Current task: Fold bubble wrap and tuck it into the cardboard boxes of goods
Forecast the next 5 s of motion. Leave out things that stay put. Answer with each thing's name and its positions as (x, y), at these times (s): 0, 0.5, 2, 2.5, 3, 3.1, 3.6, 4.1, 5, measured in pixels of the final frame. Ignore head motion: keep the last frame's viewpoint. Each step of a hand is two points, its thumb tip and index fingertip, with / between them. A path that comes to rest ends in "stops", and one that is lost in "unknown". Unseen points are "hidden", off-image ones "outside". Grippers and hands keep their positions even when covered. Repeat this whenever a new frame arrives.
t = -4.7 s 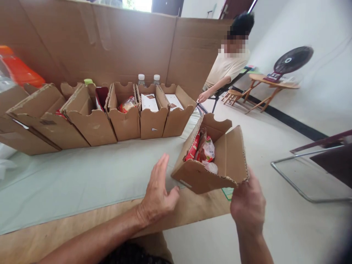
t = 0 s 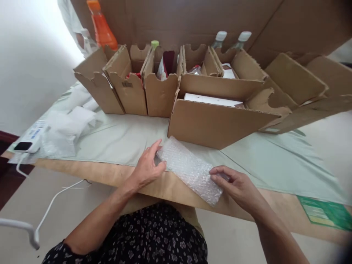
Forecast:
cardboard box with white carton: (220, 114) (220, 114) (220, 114) (220, 114) (220, 114) (220, 114) (220, 114) (220, 114) (210, 117)
short bubble wrap sheet: (190, 170) (166, 151) hidden hidden hidden hidden hidden hidden hidden
long bubble wrap strip: hidden hidden outside (100, 123) (151, 139) (175, 156) (213, 182) (211, 169) (211, 169)
left hand: (160, 161)/(161, 141) (136, 146)/(143, 139) unknown
right hand: (208, 173)/(208, 176) (187, 163)/(185, 156) (49, 84)/outside (115, 127)/(112, 117) (161, 134)/(157, 130) (190, 149)/(188, 146) (247, 181)/(251, 177) (305, 197)/outside (223, 136)/(225, 126)

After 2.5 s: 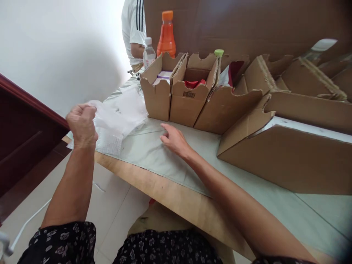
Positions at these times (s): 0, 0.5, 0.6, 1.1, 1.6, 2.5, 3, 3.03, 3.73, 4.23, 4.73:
cardboard box with white carton: (294, 145) (294, 145) (294, 145) (294, 145) (294, 145) (319, 158) (317, 155) stops
long bubble wrap strip: (195, 150) (231, 172) (252, 199) (316, 260) (317, 239) (317, 239) (317, 239) (317, 239) (315, 241) (297, 239) outside
right hand: (162, 136)/(158, 125) (247, 170)/(235, 161) (280, 197)/(269, 189) outside unknown

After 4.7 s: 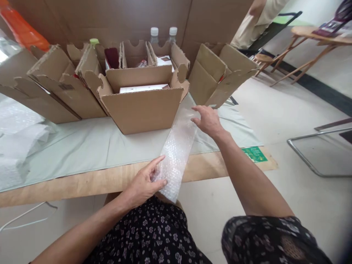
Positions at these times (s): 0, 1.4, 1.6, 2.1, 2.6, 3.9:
long bubble wrap strip: (179, 153) (185, 141) (184, 143) (185, 144) (185, 145) (183, 158)
left hand: (165, 182)/(164, 159) (171, 169)/(175, 163) (170, 162)/(174, 161) (174, 166)/(176, 160) (176, 160)/(178, 154) (169, 161)/(172, 158)
right hand: (195, 119)/(192, 111) (192, 169)/(186, 165) (194, 166)/(191, 160) (192, 169)/(189, 164) (193, 166)/(190, 159) (192, 170)/(191, 160)

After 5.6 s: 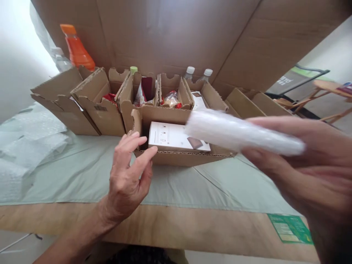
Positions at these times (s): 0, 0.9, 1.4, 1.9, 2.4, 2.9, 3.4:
cardboard box with white carton: (181, 141) (173, 144) (171, 141) (170, 138) (176, 145) (211, 138) hidden
left hand: (146, 160)/(159, 150) (147, 154)/(158, 140) (149, 154)/(156, 136) (143, 157)/(131, 129) (154, 173)/(143, 145) (145, 200)/(107, 151) (161, 215)/(120, 136)

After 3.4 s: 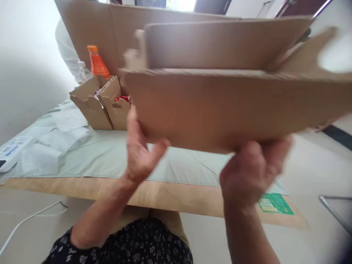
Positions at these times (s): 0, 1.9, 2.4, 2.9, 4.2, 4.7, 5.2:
cardboard box with white carton: (220, 95) (227, 144) (226, 142) (235, 140) (229, 116) (227, 107) (227, 107)
cardboard box with white carton and triangle mark: (196, 112) (196, 112) (196, 112) (196, 112) (196, 112) (196, 112) (221, 154)
left hand: (165, 144)/(145, 109) (216, 206)/(225, 173) (217, 208)/(230, 178) (226, 198)/(237, 172) (208, 148)/(213, 135) (199, 158)/(203, 147) (173, 163)/(171, 147)

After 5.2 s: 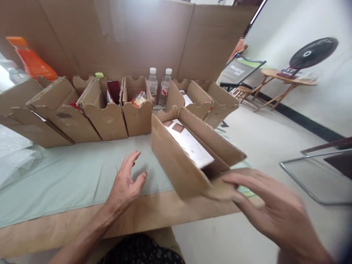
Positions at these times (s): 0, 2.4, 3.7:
cardboard box with white carton and triangle mark: (190, 154) (158, 131) (158, 131)
bubble wrap sheet: hidden (54, 191) (149, 190)
left hand: (145, 172)/(141, 153) (17, 196)/(20, 200) (124, 184)/(124, 172)

